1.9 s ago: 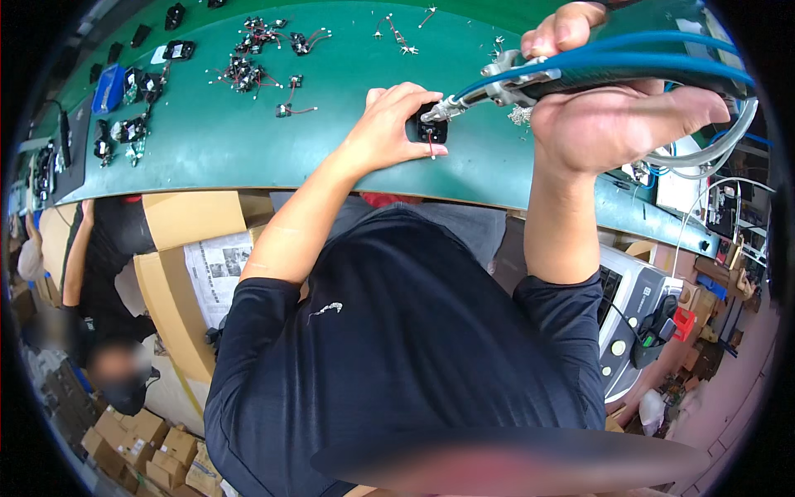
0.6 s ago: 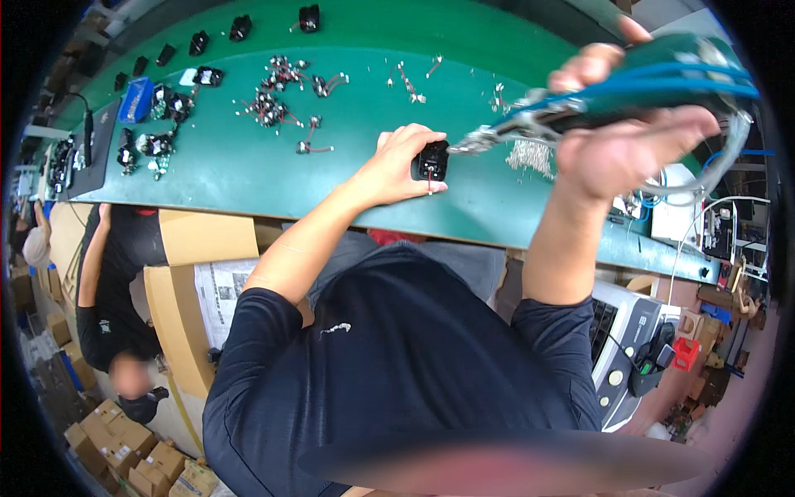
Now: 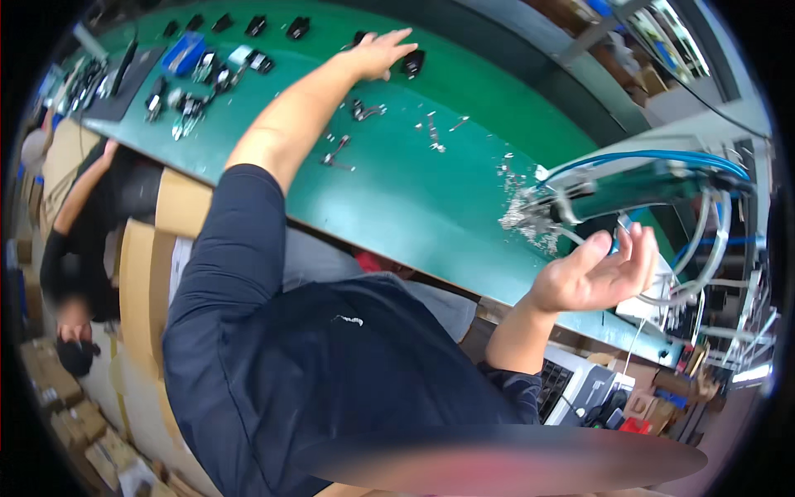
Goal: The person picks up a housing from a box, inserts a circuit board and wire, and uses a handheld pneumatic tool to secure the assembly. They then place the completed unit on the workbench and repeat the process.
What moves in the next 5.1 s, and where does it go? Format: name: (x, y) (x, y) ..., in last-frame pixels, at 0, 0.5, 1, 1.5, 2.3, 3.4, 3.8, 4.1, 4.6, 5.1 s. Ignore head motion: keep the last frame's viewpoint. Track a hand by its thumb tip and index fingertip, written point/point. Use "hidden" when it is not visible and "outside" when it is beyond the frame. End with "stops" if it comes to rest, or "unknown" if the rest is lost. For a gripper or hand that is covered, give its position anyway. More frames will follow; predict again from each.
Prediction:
green pneumatic screwdriver: (627, 190) (627, 190) (627, 190) (627, 190) (627, 190) (627, 190) (627, 190) (627, 190) (582, 189) (549, 185)
black plastic housing: hidden hidden hidden (181, 305) (402, 186) (424, 205) (424, 212) (427, 209) (436, 212) (432, 215)
small circuit board with red wire: (330, 159) (332, 160) (361, 181) (391, 204) (430, 210) (422, 211) (422, 219) (425, 216) (433, 219) hidden
left hand: (385, 75)/(410, 46) (211, 301)/(206, 292) (205, 324)/(185, 318) (190, 307)/(176, 299) (392, 185)/(406, 165) (423, 229)/(439, 183) (421, 235)/(439, 193) (425, 235)/(439, 187) (432, 241)/(441, 189) (431, 242)/(440, 198)
right hand: (588, 219)/(622, 208) (334, 165)/(330, 151) (341, 180)/(341, 173) (406, 212)/(403, 195) (426, 219)/(428, 206) (430, 219)/(428, 209) (430, 226)/(428, 218) (463, 206)/(467, 196) (648, 221)/(599, 134) (605, 221)/(550, 145)

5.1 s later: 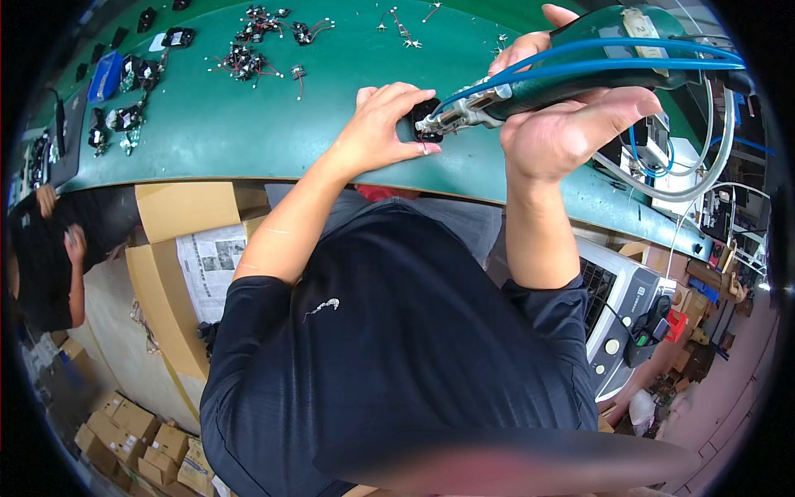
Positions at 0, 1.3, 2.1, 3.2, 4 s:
green pneumatic screwdriver: (571, 68) (549, 59) (667, 98) (669, 123) (669, 123)
black plastic housing: (425, 122) (421, 129) outside outside outside
black plastic housing: hidden hidden hidden (275, 305) (226, 224)
small circuit board with red wire: (298, 73) (298, 73) hidden (316, 75) (368, 126)
left hand: (433, 153)/(429, 100) (430, 157)/(431, 101) outside (275, 306)/(251, 304) (221, 215)/(209, 189)
right hand: (657, 121)/(560, 15) (637, 118)/(543, 4) (677, 125)/(680, 78) (322, 76)/(315, 67) (375, 131)/(368, 116)

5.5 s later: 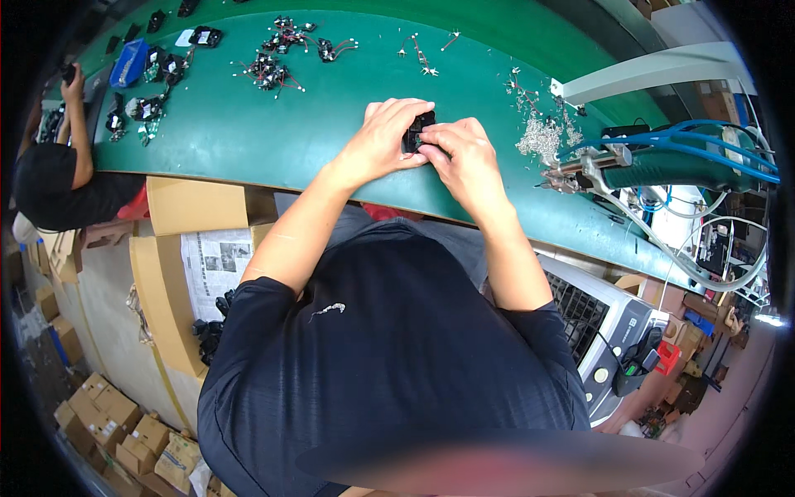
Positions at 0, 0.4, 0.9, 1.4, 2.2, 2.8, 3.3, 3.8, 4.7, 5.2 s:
green pneumatic screwdriver: (665, 168) (665, 168) (665, 168) (665, 168) (665, 168) (665, 168) (606, 106) (560, 95) (592, 93) (544, 87)
left hand: (423, 157)/(430, 106) (424, 162)/(432, 106) (425, 162)/(428, 106) (423, 160)/(428, 104) (422, 158)/(429, 104) (427, 166)/(429, 104) (429, 167)/(431, 109) (432, 170)/(433, 114) stops
right hand: (426, 151)/(427, 139) (424, 149)/(422, 139) (432, 152)/(420, 138) (429, 155)/(419, 135) (432, 151)/(424, 138) (531, 122)/(553, 97) (706, 162)/(654, 56) (666, 147)/(549, 36) (703, 144)/(599, 10) (615, 128)/(580, 35)

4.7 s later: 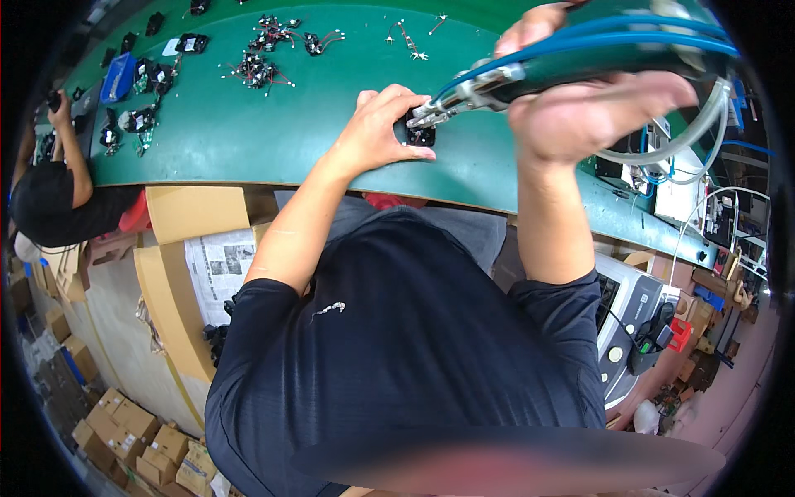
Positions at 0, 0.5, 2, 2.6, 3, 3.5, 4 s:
green pneumatic screwdriver: (584, 60) (535, 59) (626, 26) stops
black plastic housing: (419, 128) (417, 130) outside stops
black plastic housing: hidden hidden hidden (271, 314) (233, 289) (213, 267) (392, 124)
small circuit board with red wire: hidden hidden (318, 45) (322, 31) (363, 83) (412, 119) (441, 142)
left hand: (428, 157)/(426, 100) (431, 160)/(425, 105) (265, 55)/(261, 34) (281, 302)/(262, 305) (250, 280)/(223, 291) (216, 266)/(205, 262) (364, 127)/(394, 127)
right hand: (701, 104)/outside (611, 93)/(565, 5) (355, 77)/(348, 59) (327, 41)/(328, 26) (357, 82)/(359, 64) (434, 126)/(435, 105) (440, 148)/(440, 136)

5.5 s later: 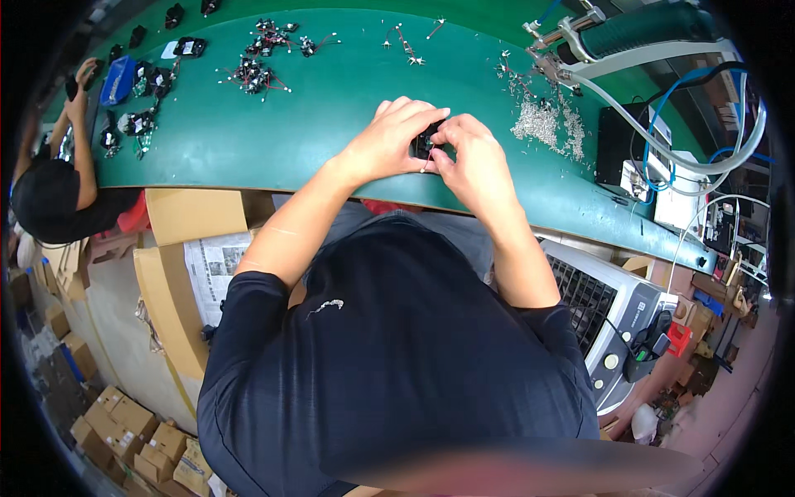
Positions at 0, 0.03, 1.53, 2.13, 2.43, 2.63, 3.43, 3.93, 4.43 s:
green pneumatic screwdriver: (627, 31) (627, 31) (627, 31) (627, 31) (627, 88) (587, 86) (567, 85) (580, 76) (549, 69)
left hand: (431, 167)/(448, 113) (431, 167)/(448, 113) (429, 175)/(441, 110) (435, 165)/(434, 114) (434, 168)/(422, 135) (437, 167)/(422, 138) (438, 165)/(419, 139) (437, 164)/(426, 123) (439, 169)/(430, 101)
right hand: (437, 152)/(440, 141) (437, 152)/(440, 141) (428, 151)/(429, 144) (687, 101)/(700, 90) (701, 131)/(650, 36) (662, 134)/(593, 29) (623, 131)/(545, 52) (678, 141)/(557, 11) (629, 114)/(532, 19)

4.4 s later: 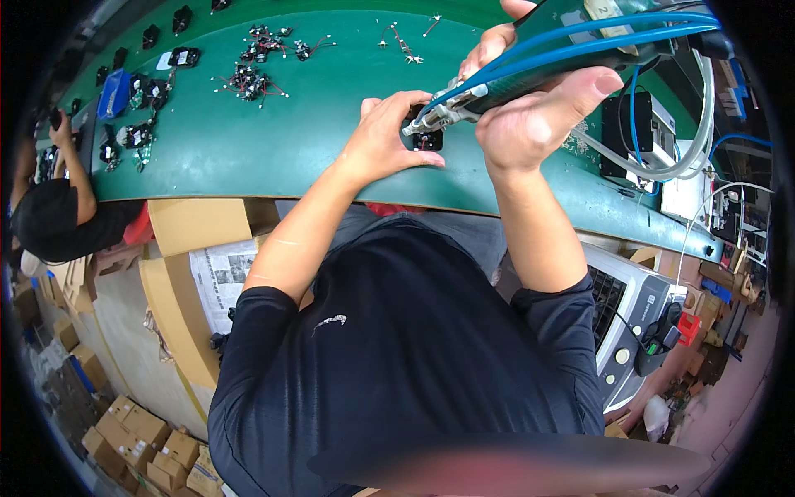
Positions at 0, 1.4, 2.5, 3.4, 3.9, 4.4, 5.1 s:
green pneumatic screwdriver: (547, 60) (661, 49) stops
black plastic housing: (425, 129) outside outside outside outside hidden hidden
black plastic housing: hidden hidden (244, 310) (247, 136) (269, 142) (382, 128) (396, 137)
small circuit board with red wire: hidden hidden (277, 125) (277, 125) (326, 135) (372, 146) (386, 151)
left hand: (441, 167)/(428, 99) outside (254, 307)/(239, 315) (217, 152)/(227, 117) (283, 145)/(263, 118) (390, 155)/(388, 89) (401, 162)/(406, 101)
right hand: (631, 103)/(526, 9) (608, 101)/(676, 96) (346, 61)/(347, 55) (353, 115)/(333, 90) (351, 140)/(344, 126) (398, 154)/(396, 139) (403, 155)/(400, 144)

